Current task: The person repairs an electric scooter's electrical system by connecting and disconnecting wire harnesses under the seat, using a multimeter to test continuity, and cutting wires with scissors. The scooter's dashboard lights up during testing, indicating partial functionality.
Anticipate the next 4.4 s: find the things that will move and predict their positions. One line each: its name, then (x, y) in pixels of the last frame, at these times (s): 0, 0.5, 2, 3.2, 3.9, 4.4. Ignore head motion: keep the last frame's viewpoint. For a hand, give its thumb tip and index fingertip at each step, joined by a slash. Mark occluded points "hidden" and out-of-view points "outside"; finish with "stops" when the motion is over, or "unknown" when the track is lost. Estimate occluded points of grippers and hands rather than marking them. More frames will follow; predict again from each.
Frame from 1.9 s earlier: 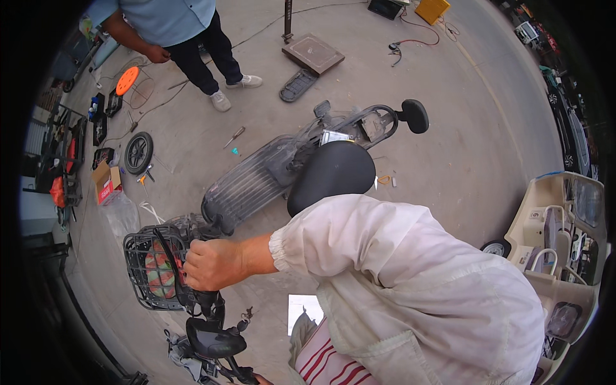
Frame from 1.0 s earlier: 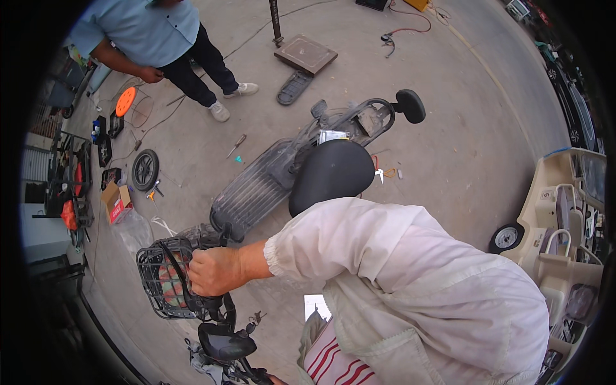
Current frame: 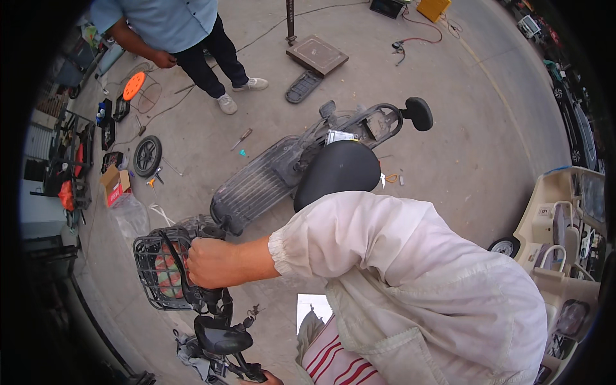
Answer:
left hand: (261, 368)/(241, 377) (263, 367)/(261, 375) (259, 368)/(242, 381) (261, 366)/(257, 370) (259, 368)/(260, 368) (264, 368)/(238, 378)
right hand: (208, 274)/(207, 269) (212, 277)/(197, 264) (202, 271)/(204, 268) (214, 274)/(203, 271) (218, 267)/(208, 258) (213, 255)/(212, 255)

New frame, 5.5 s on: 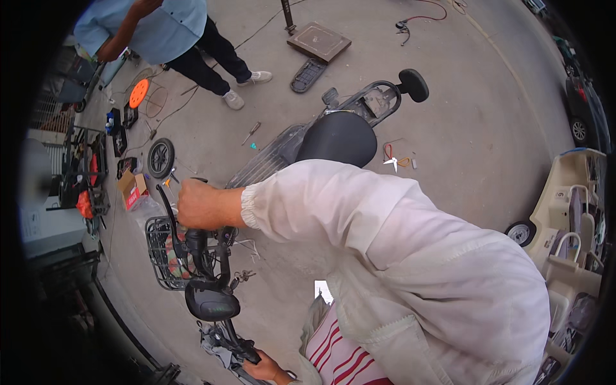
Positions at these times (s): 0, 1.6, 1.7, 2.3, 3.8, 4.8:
black scooter handlebar with dashboard: (212, 301) (217, 283) stops
left hand: (253, 350)/(249, 358) (370, 191)/(369, 186) (369, 187)/(369, 183) (358, 161)/(358, 157) (343, 157)/(340, 153) (340, 154)/(338, 150)
right hand: (200, 219)/(199, 215) (371, 127)/(370, 123) (367, 126)/(366, 121) (352, 117)/(352, 115) (366, 119)/(366, 115) (351, 120)/(351, 116)

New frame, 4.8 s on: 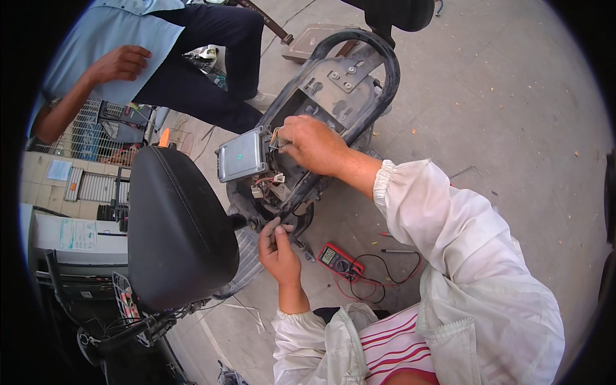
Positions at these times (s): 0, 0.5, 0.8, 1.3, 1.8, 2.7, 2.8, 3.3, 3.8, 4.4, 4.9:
silver controller box: (243, 156) (243, 156) (243, 156) (243, 156) (257, 140) (306, 122) (304, 125) stops
wire harness with white connectors: (268, 184) (268, 184) (268, 184) (268, 184) (284, 173) (308, 174) (303, 178) (302, 160) (304, 161) (296, 162) (298, 161)
left hand: (278, 229)/(277, 219) (286, 223)/(284, 210) (306, 178)/(301, 161) (234, 193)/(239, 188) (255, 147)/(233, 146) (319, 146)/(289, 112) (310, 137)/(287, 111) (310, 165)/(298, 148) (306, 163)/(306, 158) (279, 191)/(281, 158) (288, 174)/(284, 157)
right hand: (285, 150)/(285, 142) (292, 146)/(291, 139) (290, 145)/(292, 140) (307, 128)/(305, 121) (364, 64)/(360, 61) (384, 53)/(379, 48) (379, 55)/(373, 50) (373, 60)/(368, 56) (367, 62)/(361, 56) (359, 72)/(354, 66) (358, 73)/(354, 68)

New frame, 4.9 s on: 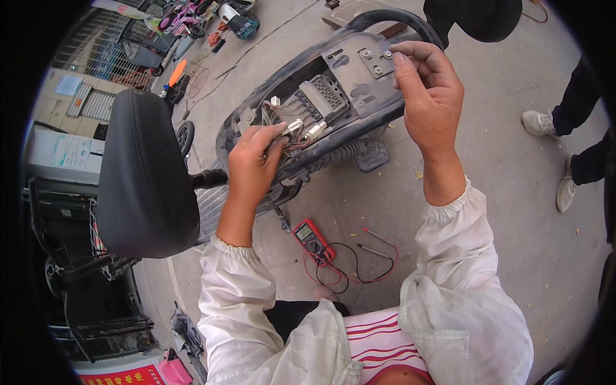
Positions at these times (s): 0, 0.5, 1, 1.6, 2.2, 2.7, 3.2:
left hand: (284, 144)/(285, 124) (292, 156)/(296, 140) (296, 146)/(294, 140) (288, 135)/(270, 100) (282, 128)/(272, 98) (238, 229)/(248, 217) (199, 257)/(196, 250)
right hand: (398, 59)/(395, 52) (400, 58)/(397, 52) (397, 57)/(393, 51) (395, 60)/(392, 55) (406, 49)/(402, 45) (459, 171)/(461, 172) (359, 230)/(361, 194)

